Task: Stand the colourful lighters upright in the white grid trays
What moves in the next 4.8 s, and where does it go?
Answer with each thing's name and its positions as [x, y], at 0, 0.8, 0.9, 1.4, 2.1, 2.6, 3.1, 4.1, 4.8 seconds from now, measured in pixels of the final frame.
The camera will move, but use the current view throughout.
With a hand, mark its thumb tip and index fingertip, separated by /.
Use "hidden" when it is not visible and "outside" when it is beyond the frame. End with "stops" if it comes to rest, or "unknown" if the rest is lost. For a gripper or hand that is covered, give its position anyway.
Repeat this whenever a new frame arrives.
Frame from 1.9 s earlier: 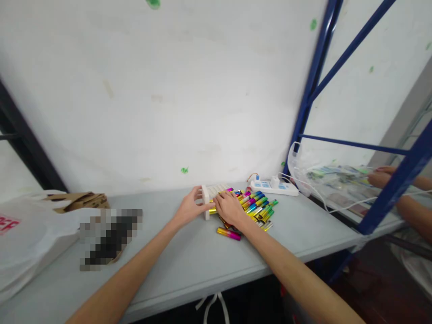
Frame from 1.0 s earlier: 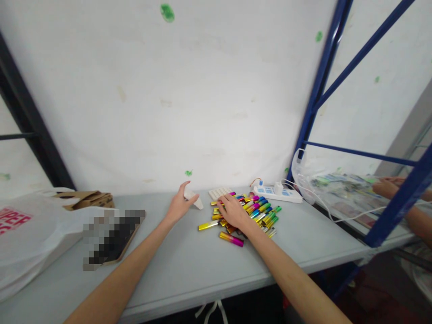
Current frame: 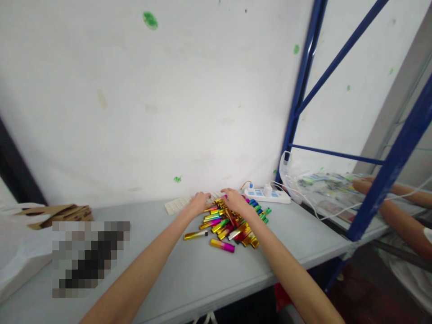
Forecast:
white grid tray: [212, 198] [182, 215] [173, 237] [185, 245] [200, 225] [201, 225] [200, 225] stops
blue and gold lighter: hidden hidden hidden hidden hidden [245, 195] [239, 187] [219, 202] [209, 212]
left hand: [212, 205]/[211, 199] [175, 224]/[174, 210] [163, 248]/[165, 230] [172, 261]/[178, 244] [194, 237]/[195, 219] [197, 237]/[197, 217] [197, 238]/[194, 220] [190, 243]/[187, 226] [194, 243]/[192, 224]
right hand: [223, 197]/[220, 192] [227, 197]/[224, 196] [237, 195]/[233, 194] [249, 210]/[245, 204] [246, 200]/[248, 193] [243, 202]/[241, 192] [235, 187]/[235, 190] [211, 199]/[215, 209] [199, 210]/[207, 219]

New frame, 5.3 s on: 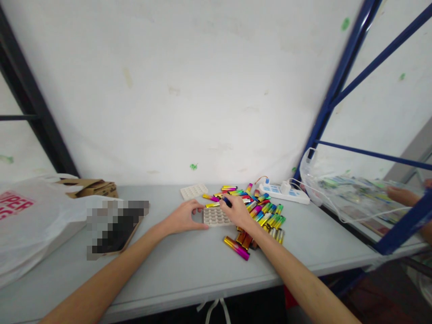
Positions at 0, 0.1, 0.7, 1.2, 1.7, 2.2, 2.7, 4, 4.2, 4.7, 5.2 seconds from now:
blue and gold lighter: [227, 202] [228, 202] [214, 199] [209, 201] stops
blue and gold lighter: hidden hidden hidden hidden hidden hidden [263, 188] [225, 202] [225, 199] [212, 204] [207, 205]
right hand: [221, 201]/[221, 207] [220, 201]/[221, 206] [212, 202]/[216, 207] [208, 202]/[213, 205] [207, 205]/[211, 206] [266, 190]/[266, 187] [258, 189]/[261, 190] [218, 200]/[224, 208] [218, 197]/[221, 204] [210, 205]/[212, 209] [208, 210]/[209, 208]

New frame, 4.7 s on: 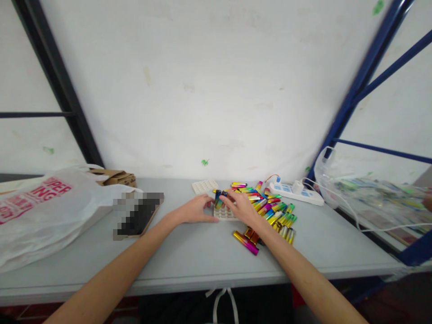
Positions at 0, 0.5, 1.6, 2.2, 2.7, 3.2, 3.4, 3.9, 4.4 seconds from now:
silver and gold lighter: hidden hidden [240, 179] [239, 177] [245, 160] [236, 183] [237, 189] [228, 191] [222, 198]
right hand: [220, 199]/[222, 203] [218, 204]/[219, 203] [241, 180]/[240, 181] [236, 169]/[238, 177] [245, 152]/[244, 159] [232, 182]/[235, 193] [235, 187]/[240, 198] [231, 192]/[236, 202] [221, 198]/[224, 204]

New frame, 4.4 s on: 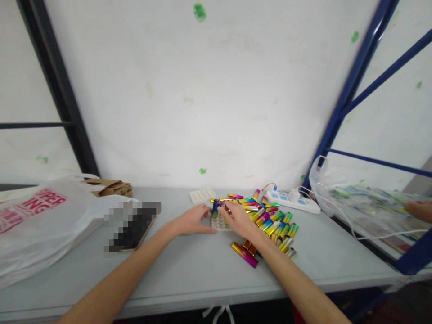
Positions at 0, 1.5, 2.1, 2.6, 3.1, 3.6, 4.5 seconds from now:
magenta and gold lighter: [256, 194] [253, 183] [242, 193] [235, 201] [223, 214] [216, 212] [215, 215]
right hand: [220, 207]/[223, 213] [251, 186]/[252, 186] [235, 189]/[239, 203] [228, 198]/[233, 210] [219, 208]/[224, 215] [214, 219]/[221, 221] [245, 182]/[243, 184]

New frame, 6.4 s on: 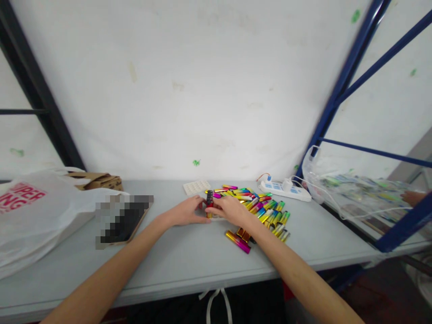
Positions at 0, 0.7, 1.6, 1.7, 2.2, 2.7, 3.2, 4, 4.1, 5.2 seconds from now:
green and gold lighter: hidden hidden [264, 182] [259, 180] [244, 187] [237, 189] [228, 191] [216, 198] stops
right hand: [206, 212]/[214, 212] [263, 194]/[267, 194] [260, 182]/[262, 178] [255, 179]/[256, 176] [234, 183]/[240, 194] [228, 187]/[231, 197] [221, 192]/[223, 198] [213, 203]/[216, 203] [212, 204]/[216, 202] [228, 183]/[228, 183]

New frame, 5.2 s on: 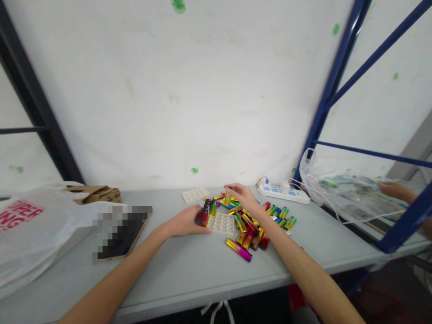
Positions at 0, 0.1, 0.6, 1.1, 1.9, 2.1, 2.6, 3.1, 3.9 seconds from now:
silver and gold lighter: [228, 191] [230, 192] [233, 194] [228, 200] [221, 208] [218, 210] [214, 212] stops
right hand: [227, 190]/[226, 190] [232, 184]/[229, 185] [230, 188]/[235, 201] [227, 194]/[230, 206] [215, 204]/[217, 207] [214, 205]/[216, 206] [213, 208]/[217, 209] [266, 196]/[264, 197] [257, 175]/[253, 180]

